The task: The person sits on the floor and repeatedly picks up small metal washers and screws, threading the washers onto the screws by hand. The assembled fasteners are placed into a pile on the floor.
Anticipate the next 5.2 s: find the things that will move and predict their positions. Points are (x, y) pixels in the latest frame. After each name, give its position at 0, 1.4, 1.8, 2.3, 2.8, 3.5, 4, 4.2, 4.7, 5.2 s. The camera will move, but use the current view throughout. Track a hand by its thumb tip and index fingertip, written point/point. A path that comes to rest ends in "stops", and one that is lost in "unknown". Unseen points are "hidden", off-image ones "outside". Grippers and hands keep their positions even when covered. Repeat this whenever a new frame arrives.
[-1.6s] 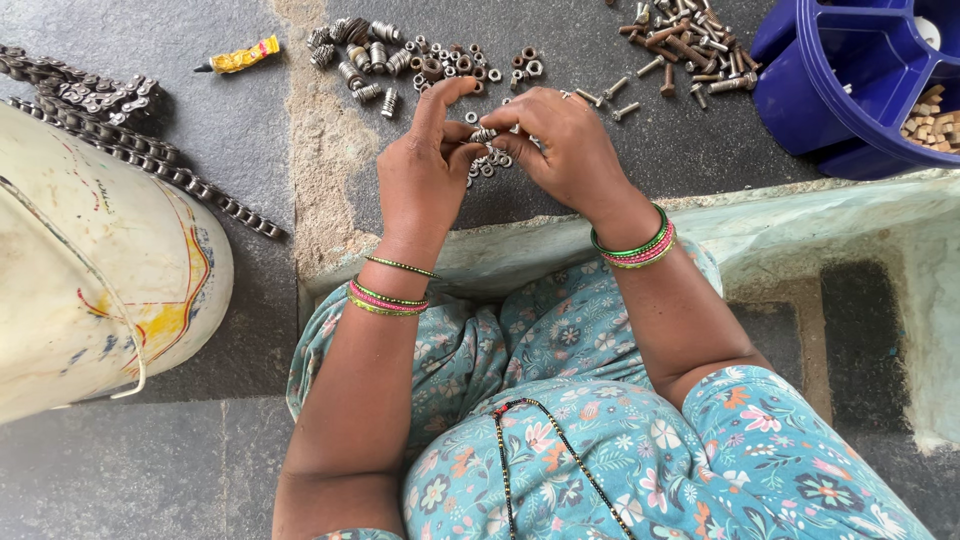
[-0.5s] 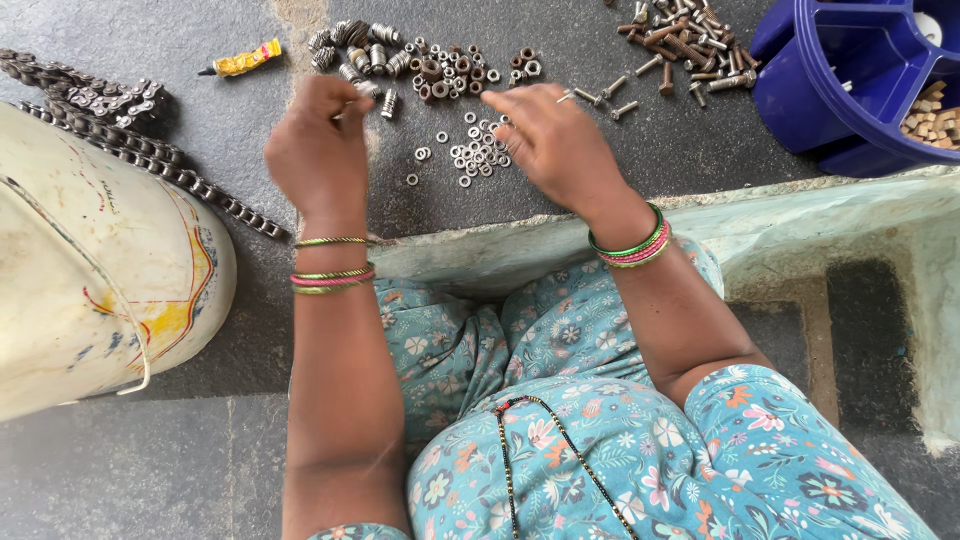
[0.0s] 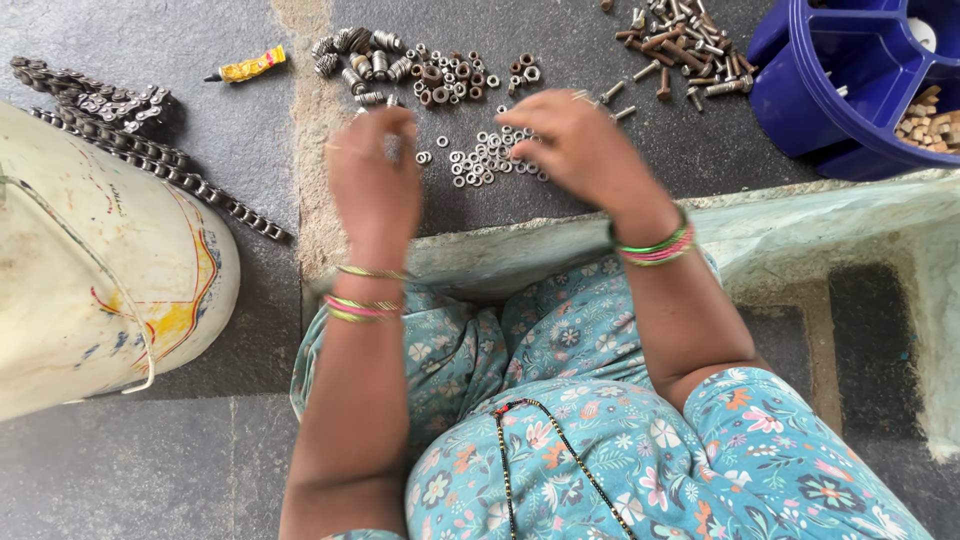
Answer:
small silver screw: (612, 91) (520, 128) (448, 91) (467, 98) (506, 128) (505, 124) (504, 129) (496, 128) (473, 125) (597, 99)
left hand: (411, 125)/(405, 114) (505, 142)/(515, 108) (452, 99)/(456, 98) (471, 110)/(473, 104) (503, 139)/(500, 125) (504, 139)/(503, 133) (497, 141)/(503, 132) (459, 163)/(467, 150) (446, 148)/(450, 150) (530, 116)/(525, 81)
right hand: (513, 161)/(505, 121) (519, 139)/(529, 120) (514, 196)/(505, 143) (525, 151)/(518, 135) (530, 121)/(519, 106) (515, 120)/(513, 101) (512, 137)/(505, 116) (502, 148)/(477, 137) (467, 154)/(455, 143) (499, 146)/(492, 128)

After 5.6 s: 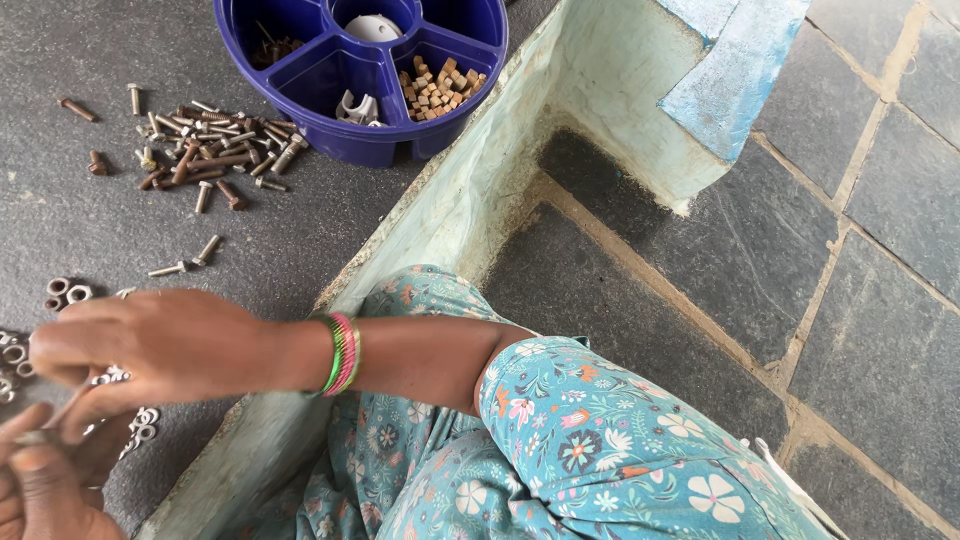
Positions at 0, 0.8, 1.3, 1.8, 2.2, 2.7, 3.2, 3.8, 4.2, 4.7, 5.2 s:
small silver screw: (30, 438) (1, 447) (24, 436) (82, 413) (95, 411) hidden hidden outside (55, 419) (53, 423) (33, 432)
left hand: (22, 453)/(46, 421) (17, 454)/(19, 442) (45, 440)/(42, 441) (90, 448)/(77, 447) (106, 434)/(83, 439) (111, 436)/(87, 433) (104, 442)/(85, 430) (40, 430)/(9, 429) (80, 424)/(48, 419) (71, 433)/(11, 413) (59, 431)/(26, 417)
right hand: (96, 425)/(94, 378) (130, 410)/(130, 395) (142, 380)/(143, 372) (126, 373)/(116, 362) (166, 363)/(149, 352) (114, 418)/(86, 411) (113, 422)/(87, 410) (127, 428)/(57, 392) (74, 405)/(33, 398) (58, 417)/(16, 410) (133, 406)/(116, 388)

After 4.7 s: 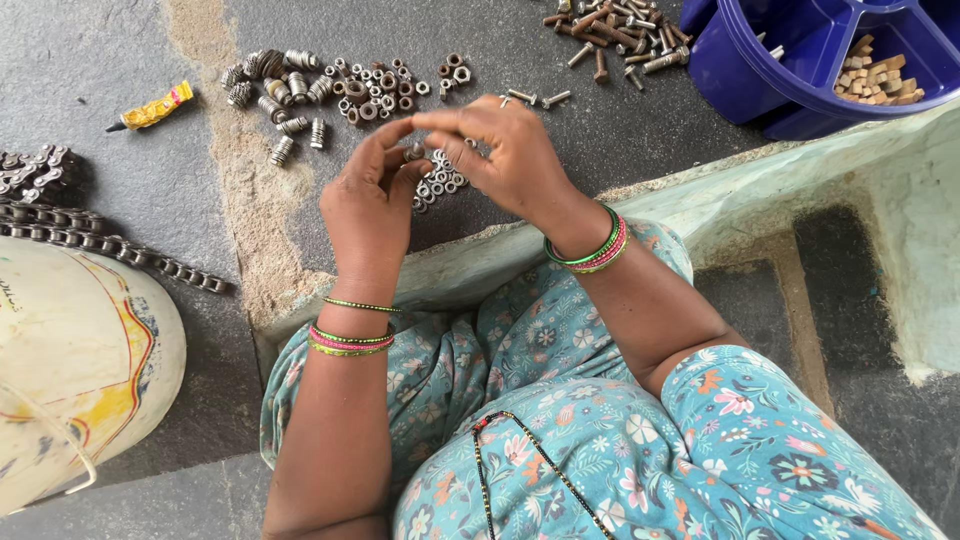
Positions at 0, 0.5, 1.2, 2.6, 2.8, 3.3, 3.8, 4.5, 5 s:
left hand: (416, 166)/(405, 124) (415, 158)/(410, 133) (430, 165)/(420, 142) (439, 174)/(428, 130) (437, 167)/(428, 127) (436, 176)/(432, 145) (440, 176)/(430, 144) (427, 170)/(419, 141) (429, 175)/(424, 147)
right hand: (433, 146)/(419, 123) (448, 177)/(449, 157) (463, 151)/(457, 137) (443, 149)/(446, 128) (447, 150)/(450, 134) (465, 167)/(467, 122) (459, 141)/(441, 114) (487, 219)/(492, 172) (488, 175)/(495, 157)

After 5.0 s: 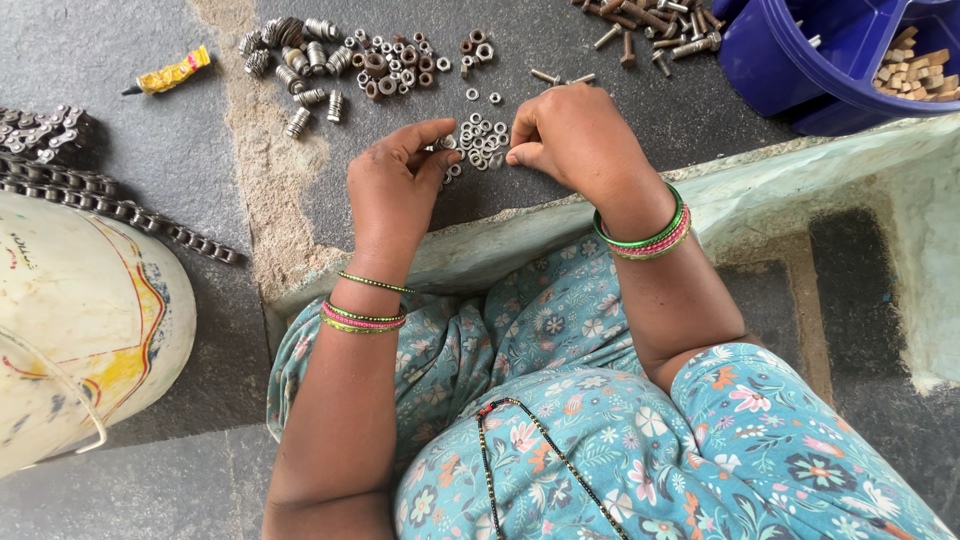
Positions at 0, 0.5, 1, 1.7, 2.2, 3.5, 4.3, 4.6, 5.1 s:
small metal nut: (495, 98) (495, 98) (495, 98) (495, 98) (495, 98) (494, 98) (452, 141) (455, 138) (459, 133)
left hand: (451, 156)/(447, 126) (452, 158)/(448, 128) (450, 156)/(449, 126) (459, 159)/(460, 128) (466, 156)/(453, 105) (463, 158)/(453, 110) (454, 150)/(441, 101) stops
right hand: (510, 159)/(518, 140) (522, 156)/(525, 142) (489, 191)/(492, 175) (474, 144)/(473, 135) (509, 145)/(515, 125) (507, 101)/(494, 95) (447, 146)/(465, 130) (448, 140)/(497, 138) (468, 147)/(474, 125)

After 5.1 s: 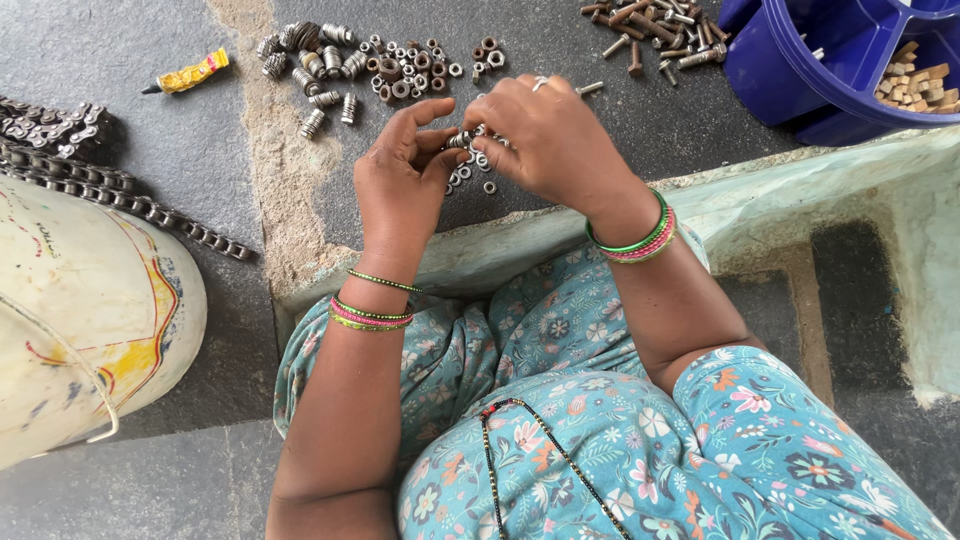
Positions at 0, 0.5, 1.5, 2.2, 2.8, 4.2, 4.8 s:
small silver screw: (552, 83) (552, 83) (552, 83) (552, 83) (552, 83) (451, 132) (376, 99)
left hand: (461, 152)/(448, 107) (449, 146)/(434, 103) (441, 148)/(435, 119) (455, 151)/(441, 133) (451, 146)/(429, 127) (451, 141)/(441, 116) (377, 103)/(374, 96)
right hand: (475, 150)/(481, 129) (454, 145)/(476, 128) (460, 150)/(461, 129) (477, 151)/(473, 125) (469, 144)/(466, 114) (473, 131)/(492, 107) (445, 148)/(454, 123)

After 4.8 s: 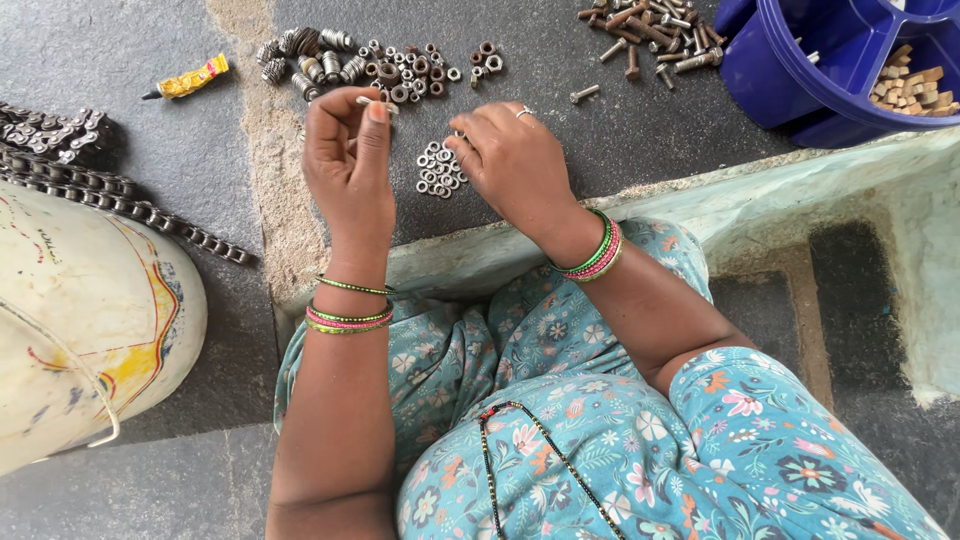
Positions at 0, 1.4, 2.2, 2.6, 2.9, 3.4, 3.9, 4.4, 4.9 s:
small silver screw: (377, 104) (403, 114) (424, 119) (424, 120) (433, 123) (451, 134) (468, 141) stops
small metal washer: hidden hidden hidden hidden hidden (495, 117) (467, 124) (472, 135) (470, 139)
left hand: (377, 107)/(375, 101) (409, 117)/(403, 112) (438, 126)/(429, 125) (435, 127)/(427, 125) (442, 131)/(433, 124) (456, 142)/(445, 130) (469, 155)/(463, 144) stops
right hand: (445, 152)/(454, 127) (484, 199)/(465, 132) (478, 164)/(473, 134) (503, 185)/(483, 132) (490, 154)/(492, 139) (501, 116)/(497, 105) (474, 120)/(487, 97) (479, 122)/(488, 105) (475, 135)/(481, 95)

